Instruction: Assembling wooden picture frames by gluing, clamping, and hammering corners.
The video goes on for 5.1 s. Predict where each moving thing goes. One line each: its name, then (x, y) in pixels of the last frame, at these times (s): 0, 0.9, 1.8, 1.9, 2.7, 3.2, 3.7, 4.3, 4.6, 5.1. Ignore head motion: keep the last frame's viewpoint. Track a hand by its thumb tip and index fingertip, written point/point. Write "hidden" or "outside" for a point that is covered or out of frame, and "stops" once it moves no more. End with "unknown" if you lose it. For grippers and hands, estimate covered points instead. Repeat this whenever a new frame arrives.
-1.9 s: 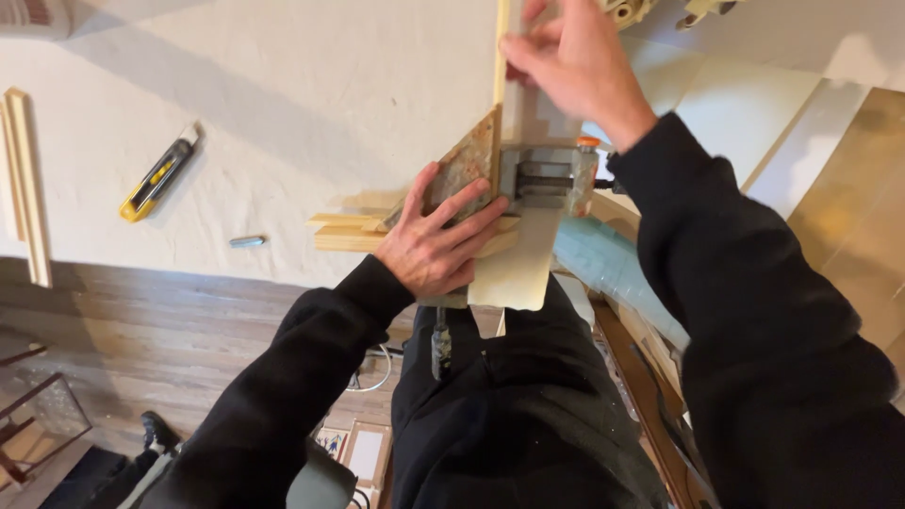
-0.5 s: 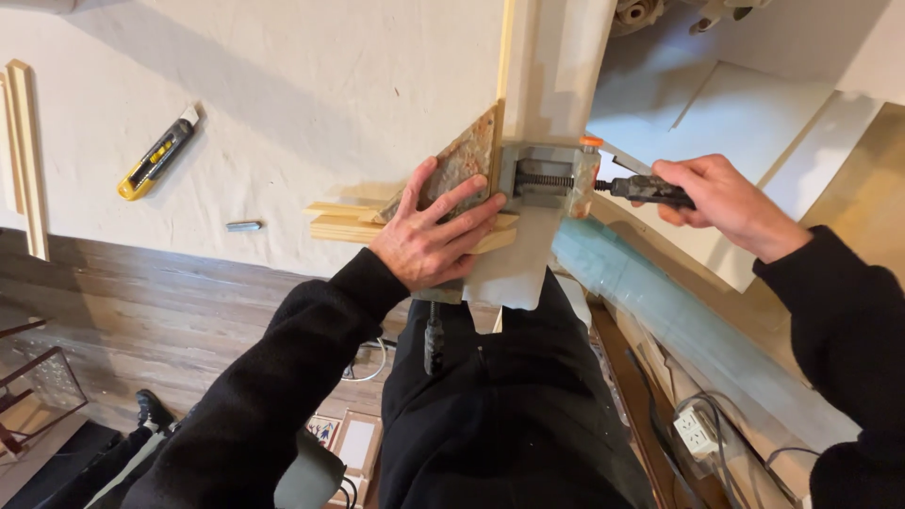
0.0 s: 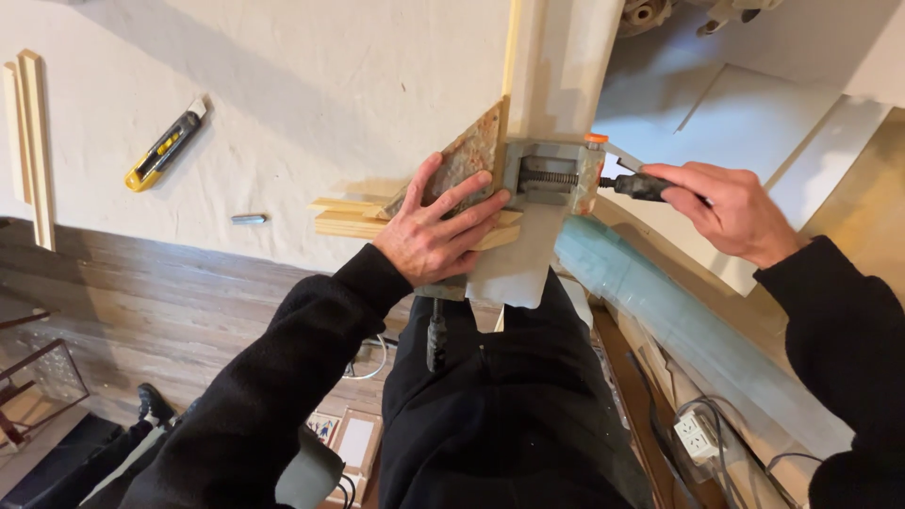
short wooden frame strip: (371, 209) (371, 209) (371, 209) (371, 209) (440, 239) (396, 232) (386, 228) (382, 221) (375, 223) (373, 220)
black clamp screw handle: (653, 188) (637, 191) (639, 221) stops
left hand: (469, 251)/(494, 217) (467, 254)/(487, 220) (443, 259)/(481, 200) (441, 260)/(479, 204) (396, 233)/(421, 175) (342, 211)/(364, 201) (347, 209)/(373, 197) (339, 208)/(370, 192) (339, 212)/(369, 191) (334, 206)/(365, 188)
right hand: (661, 201)/(647, 168) (632, 184)/(649, 190) (444, 351)/(417, 348) (432, 350)/(420, 344) (400, 271)/(486, 256) (402, 267)/(461, 247) (404, 266)/(453, 243) (404, 270)/(452, 244) stops

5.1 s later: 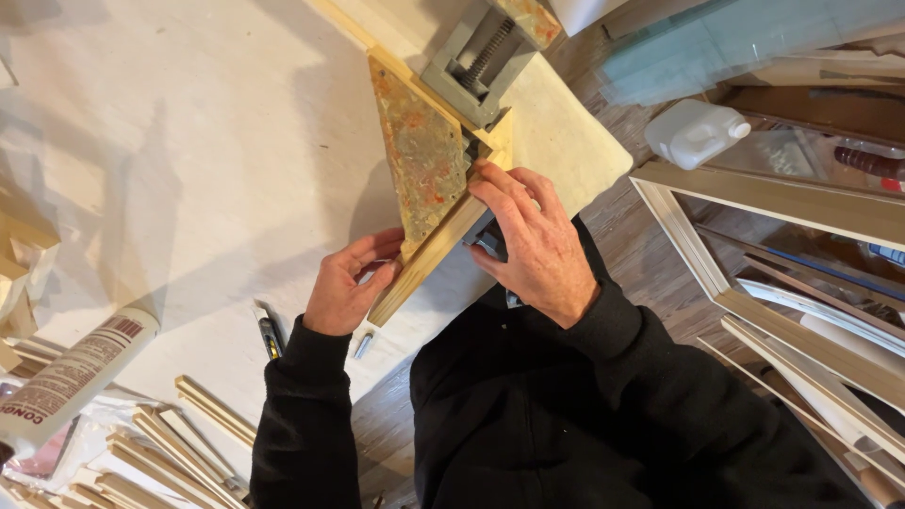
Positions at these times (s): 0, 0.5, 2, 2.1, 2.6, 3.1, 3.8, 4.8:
black clamp screw handle: hidden hidden hidden hidden hidden (554, 275) (567, 287) (575, 295)
right hand: (477, 256)/(472, 186) (477, 254)/(472, 184) (474, 258)/(471, 189) (474, 258)/(472, 189) (475, 258)/(469, 185) (526, 273)/(558, 217) (573, 285)/(559, 268) (584, 276)/(571, 302)

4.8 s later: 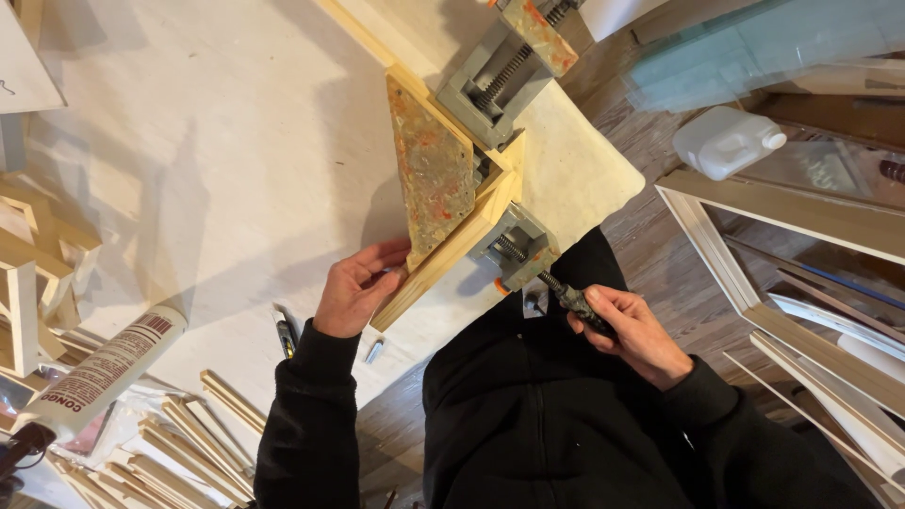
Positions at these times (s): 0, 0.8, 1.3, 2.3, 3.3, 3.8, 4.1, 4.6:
short wooden frame strip: (441, 250) (449, 254) (440, 264) (505, 220) stops
black clamp screw handle: (579, 10) (579, 10) outside outside outside stops
black clamp screw handle: (584, 310) (586, 315) (586, 315) (647, 274) (658, 258) stops
small strip of metal fasteners: (375, 351) (375, 351) (375, 351) (375, 351) (460, 315) (543, 355) (559, 409) (562, 419)
left hand: (398, 275)/(406, 241) (402, 276)/(412, 242) (402, 285)/(410, 251) (669, 242)/(672, 268) (480, 331)/(449, 328) (555, 371)/(543, 360) (578, 401)/(571, 390) (581, 412)/(574, 407)
right hand: (593, 291)/(579, 317) (593, 142)/(607, 126) (644, 293)/(637, 302) outside outside (571, 368)/(529, 369) (581, 398)/(556, 405) (589, 403)/(565, 408)

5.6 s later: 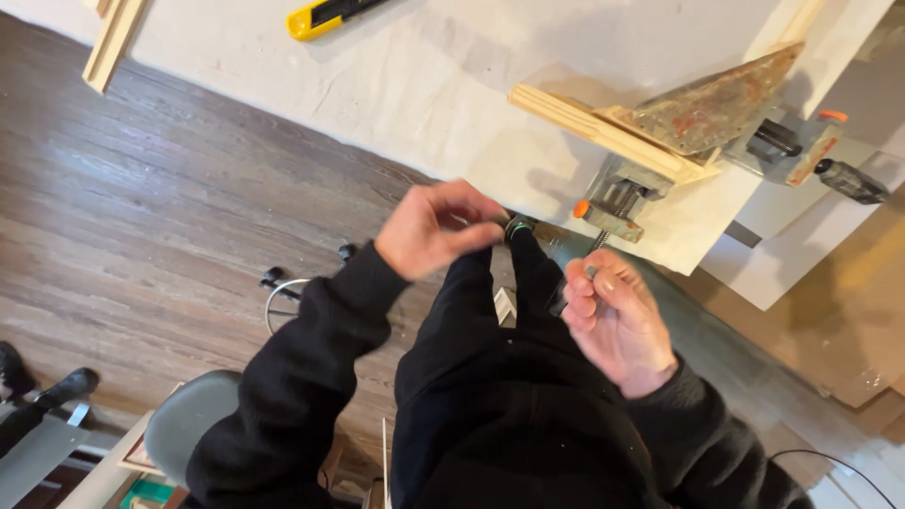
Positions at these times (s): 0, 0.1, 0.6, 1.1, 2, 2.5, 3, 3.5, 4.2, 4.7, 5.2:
small strip of metal fasteners: (498, 221) (459, 184) (460, 138) (484, 143) stops
tiny metal V-nail: (590, 271) (586, 276) (745, 227) (772, 184) hidden hidden hidden hidden hidden hidden hidden
wooden-handled hammer: hidden hidden hidden hidden hidden outside (764, 257) (761, 263) (765, 270) (870, 312) (769, 279)
left hand: (493, 230)/(495, 219) (475, 190)/(473, 177) (545, 177)/(552, 150) (771, 192)/(784, 184) (758, 193)/(774, 180) (738, 194)/(752, 187) (726, 183)/(734, 174) (725, 184)/(735, 172) (718, 177)/(724, 171) (694, 185)/(753, 119) (696, 199)/(789, 118)
right hand: (597, 291)/(591, 288) (604, 280)/(595, 279) (745, 236)/(750, 227) (782, 199)/(784, 184) unknown

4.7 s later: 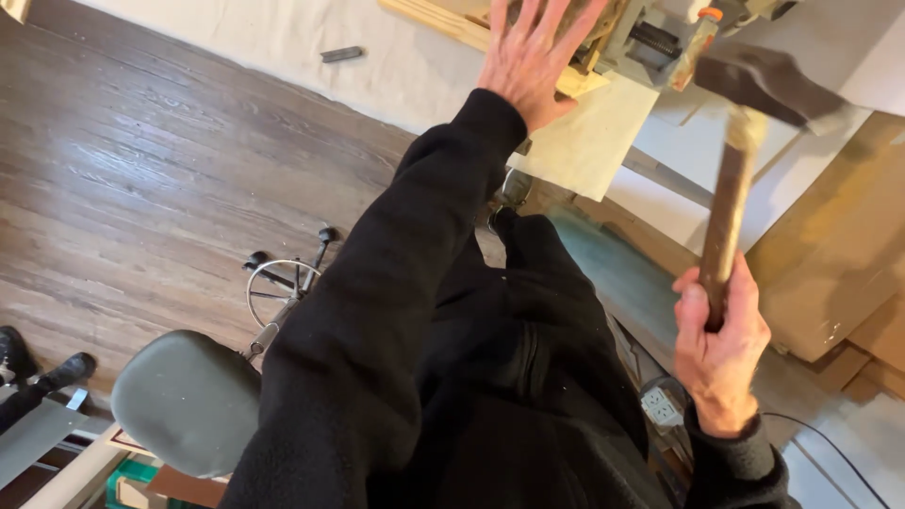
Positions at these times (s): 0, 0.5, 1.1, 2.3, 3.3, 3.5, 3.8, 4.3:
black clamp screw handle: (778, 99) (778, 99) (778, 99) (778, 99) (778, 99) (778, 99) (778, 99) (805, 95)
black clamp screw handle: hidden hidden hidden hidden (586, 177) (586, 177) (558, 207) (552, 219)
wooden-handled hammer: (733, 184) (649, 172) (673, 154) (618, 161) outside hidden hidden hidden
left hand: (578, 89)/outside (581, 102)/outside (579, 92)/outside (572, 91)/outside (554, 192)/(540, 189) (546, 231)/(508, 204) (545, 233)/(515, 237) (545, 234)/(527, 255)
right hand: (686, 281)/(712, 240) (642, 250)/(659, 226) (635, 241)/(646, 214) (629, 226)/(642, 201) outside unknown

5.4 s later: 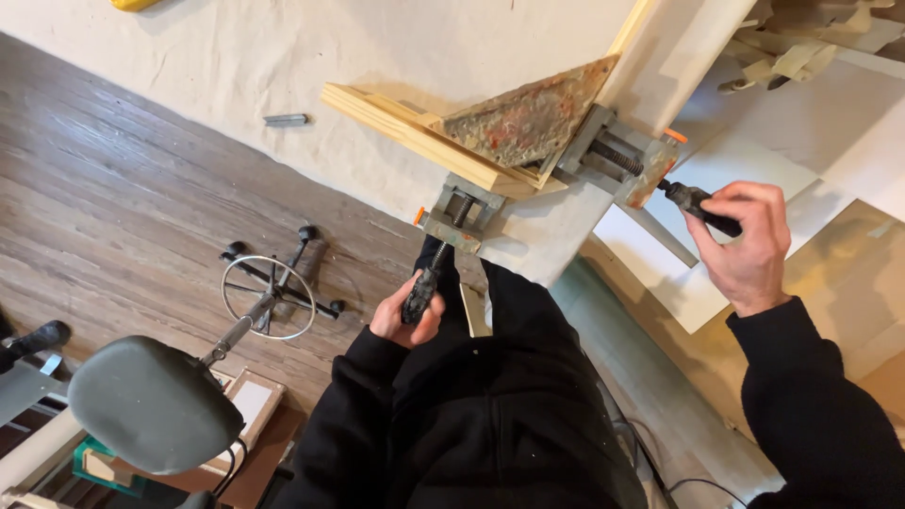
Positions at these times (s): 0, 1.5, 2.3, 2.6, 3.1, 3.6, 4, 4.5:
long wooden frame strip: (631, 28) (631, 28) (600, 8) (603, 101) hidden hidden hidden outside
short wooden frame strip: (423, 139) (423, 139) (374, 114) (375, 154) (341, 346) outside outside outside
rusty triangular plate: (532, 120) (513, 122) (443, 25) stops
black clamp screw handle: (706, 209) (669, 199) stops
left hand: (411, 275)/(432, 309) (501, 174)/(477, 78) (452, 180)/(448, 105) (425, 171)/(407, 95) (413, 328)/(382, 282) (39, 351)/outside outside outside
right hand: (685, 206)/(715, 199) (702, 217)/(742, 175) (592, 30)/(574, 26) (622, 96)/(597, 50) (464, 326)/(448, 222) (115, 321)/outside outside (81, 127)/(85, 125)

